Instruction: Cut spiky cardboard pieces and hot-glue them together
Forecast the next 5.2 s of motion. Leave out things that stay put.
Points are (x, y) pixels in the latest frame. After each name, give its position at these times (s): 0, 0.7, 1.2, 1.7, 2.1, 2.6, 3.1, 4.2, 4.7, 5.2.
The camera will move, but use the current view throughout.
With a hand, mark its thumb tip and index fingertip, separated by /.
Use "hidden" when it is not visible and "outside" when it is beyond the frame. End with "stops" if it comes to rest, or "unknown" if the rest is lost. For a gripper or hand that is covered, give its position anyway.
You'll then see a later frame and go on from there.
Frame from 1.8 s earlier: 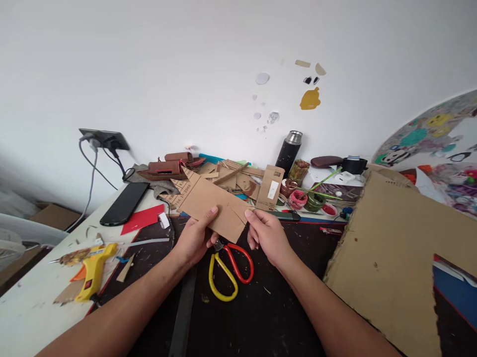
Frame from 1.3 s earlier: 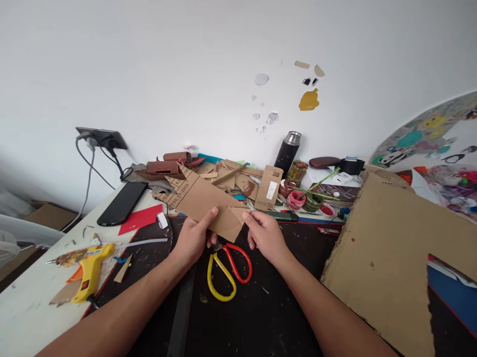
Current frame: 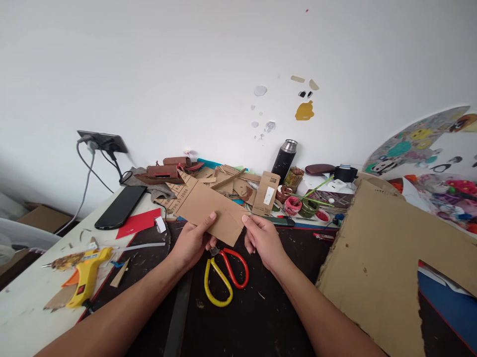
left hand: (220, 213)/(214, 233) (223, 215)/(215, 239) (222, 214)/(215, 239) (222, 214)/(216, 237) (219, 213)/(217, 230) (219, 212)/(215, 227) (218, 214)/(215, 226) (220, 214)/(219, 224) (221, 214)/(217, 226) (219, 214)/(215, 221)
right hand: (241, 214)/(249, 232) (239, 216)/(245, 231) (239, 217)/(242, 232) (239, 217)/(242, 231) (238, 218)/(245, 235) (238, 216)/(246, 234) (240, 216)/(248, 233) (236, 219)/(232, 225) (236, 219)/(238, 232) (234, 222)/(236, 234)

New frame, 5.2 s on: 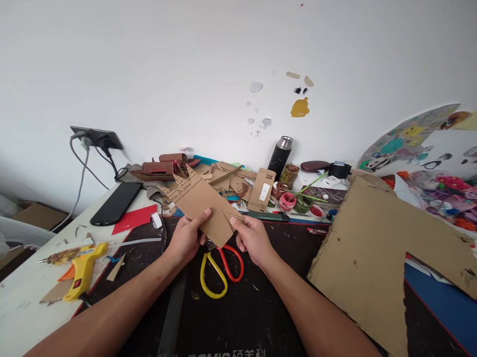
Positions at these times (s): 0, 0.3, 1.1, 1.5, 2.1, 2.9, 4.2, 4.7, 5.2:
spiky cardboard piece: (203, 204) (203, 203) (202, 203) (202, 203) (201, 202) (183, 191) (198, 199) (181, 188) (213, 209)
red and yellow scissors: (218, 261) (218, 261) (218, 261) (218, 261) (218, 261) (214, 259) (232, 243) (231, 237) (240, 230)
left hand: (215, 209)/(210, 216) (215, 209)/(210, 215) (214, 207)/(210, 215) (215, 208)/(211, 214) (212, 206)/(209, 211) (195, 195)/(191, 197) (201, 197)/(202, 197) (182, 187)/(179, 184) (208, 204)/(213, 203)
right hand: (229, 217)/(231, 229) (229, 218)/(230, 229) (228, 218)/(229, 230) (229, 218)/(230, 230) (227, 218)/(230, 231) (214, 267)/(216, 255) (217, 233)/(212, 240) (224, 227)/(212, 229) (223, 222)/(230, 228)

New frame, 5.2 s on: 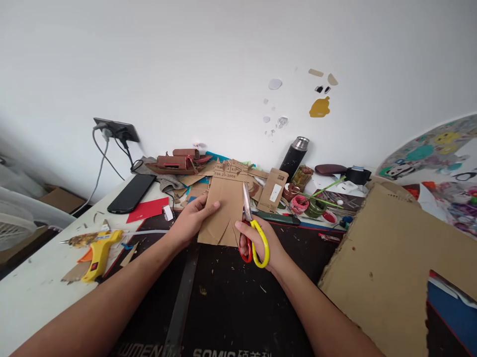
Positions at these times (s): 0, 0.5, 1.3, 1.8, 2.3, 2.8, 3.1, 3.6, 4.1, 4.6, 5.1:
spiky cardboard piece: (224, 206) (242, 197) (245, 193) (204, 175) (195, 173) (192, 169) (190, 169) (198, 171) (212, 178) (220, 181) (221, 183)
red and yellow scissors: (251, 230) (260, 224) (261, 224) (248, 232) (236, 244) (235, 247) (234, 247) (237, 248) (238, 248) (240, 247) (244, 244)
left hand: (220, 201)/(224, 200) (241, 228)/(234, 226) (230, 219)/(232, 214) (203, 188)/(201, 192) (194, 184)/(193, 191) (190, 182)/(190, 190) (188, 181)/(187, 188) (195, 185)/(193, 195) (204, 190)/(203, 198) (212, 194)/(207, 203) (216, 198)/(210, 203)
right hand: (234, 220)/(240, 226) (246, 210)/(250, 222) (244, 212)/(250, 221) (233, 220)/(227, 225) (224, 244)/(215, 236) (225, 254)/(212, 239) (228, 253)/(210, 236) (219, 238)/(216, 241) (216, 239)/(217, 241) (218, 239)/(218, 238) (222, 234)/(225, 241)

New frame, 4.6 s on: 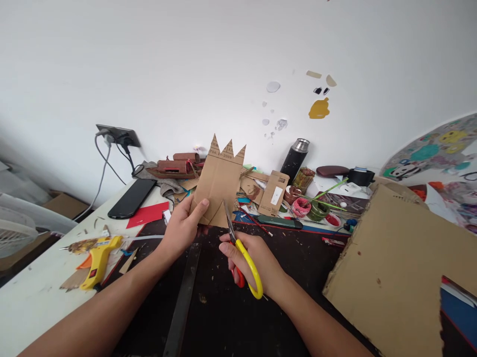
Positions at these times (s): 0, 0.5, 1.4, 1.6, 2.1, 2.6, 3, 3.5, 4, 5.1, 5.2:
left hand: (212, 198)/(207, 207) (215, 202)/(209, 207) (217, 205)/(210, 211) (216, 204)/(210, 211) (217, 206)/(211, 211) (216, 206)/(211, 210) (217, 206)/(210, 211) (218, 205)/(210, 210) (219, 207)/(211, 213) stops
right hand: (217, 245)/(219, 243) (222, 239)/(225, 246) (223, 238)/(228, 246) (224, 238)/(228, 246) (224, 238)/(228, 247) (229, 238)/(229, 248) (227, 239)/(228, 248) (214, 248)/(226, 249) (214, 244)/(225, 249) (227, 238)/(229, 252) (228, 238)/(228, 251)

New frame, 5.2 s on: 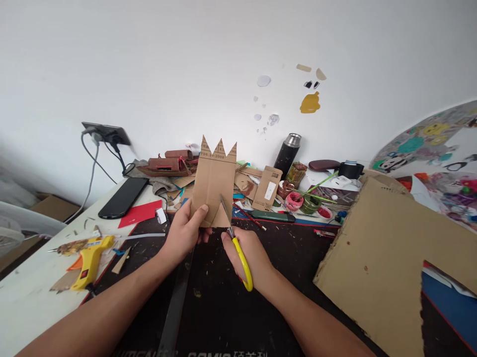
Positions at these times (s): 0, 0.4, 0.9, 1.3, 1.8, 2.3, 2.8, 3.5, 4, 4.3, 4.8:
spiky cardboard piece: (215, 184) (215, 185) (213, 183) (175, 164) (194, 185) (206, 200) (204, 201) (202, 199) (204, 201) (210, 206) (209, 206)
red and yellow scissors: (238, 248) (237, 248) (236, 246) (231, 250) (247, 229) (249, 230) (248, 232) (246, 234) (245, 234) (243, 236) (241, 238)
small cardboard triangle: hidden hidden hidden hidden hidden hidden (233, 215) (230, 216) (228, 217) (227, 228) (226, 228)
left hand: (212, 204)/(205, 210) (213, 204)/(205, 209) (209, 202)/(204, 206) (182, 186)/(180, 190) (217, 206)/(213, 201) (216, 205)/(213, 200) (215, 204)/(212, 199) (215, 203)/(210, 199) (214, 205)/(213, 201) (219, 210)/(219, 209) (212, 204)/(210, 201)
right hand: (221, 234)/(222, 246) (221, 233)/(222, 247) (217, 236)/(220, 245) (211, 245)/(213, 251) (234, 211)/(233, 218) (234, 212)/(237, 222) (233, 213)/(238, 227) (231, 215)/(236, 229) (230, 218)/(236, 235) (226, 222)/(227, 234) (223, 224)/(227, 240)

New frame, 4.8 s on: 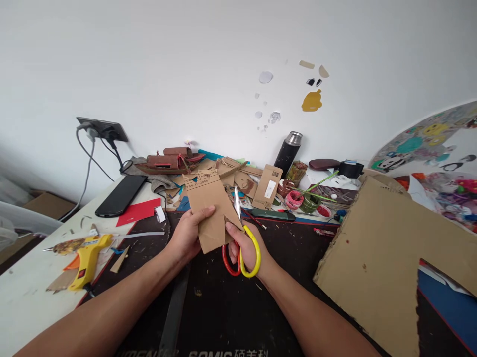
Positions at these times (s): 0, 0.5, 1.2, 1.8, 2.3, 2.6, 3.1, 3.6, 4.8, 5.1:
spiky cardboard piece: (209, 204) (190, 192) (203, 199) (208, 203) (228, 197) (221, 200) (222, 201) (220, 202) (208, 209) (212, 209)
red and yellow scissors: (241, 237) (236, 240) (253, 223) (251, 226) (253, 223) (248, 228) (246, 231) (245, 232) (243, 236) (239, 240)
small cardboard triangle: (228, 227) (224, 235) (242, 216) (219, 251) stops
left hand: (212, 203)/(210, 199) (199, 194)/(200, 192) (215, 204)/(213, 201) (217, 210)/(217, 207) (222, 217)/(221, 216) (227, 221)/(221, 222) (233, 222)/(221, 229) (231, 220)/(221, 229) (217, 217)/(213, 218) (217, 213)/(217, 220)
right hand: (224, 223)/(228, 238) (221, 224)/(226, 240) (240, 206)/(242, 214) (235, 209)/(236, 218) (241, 206)/(245, 226) (235, 210)/(237, 225) (232, 213)/(235, 235) (230, 216)/(233, 232) (226, 222)/(232, 238) (222, 225)/(230, 244)

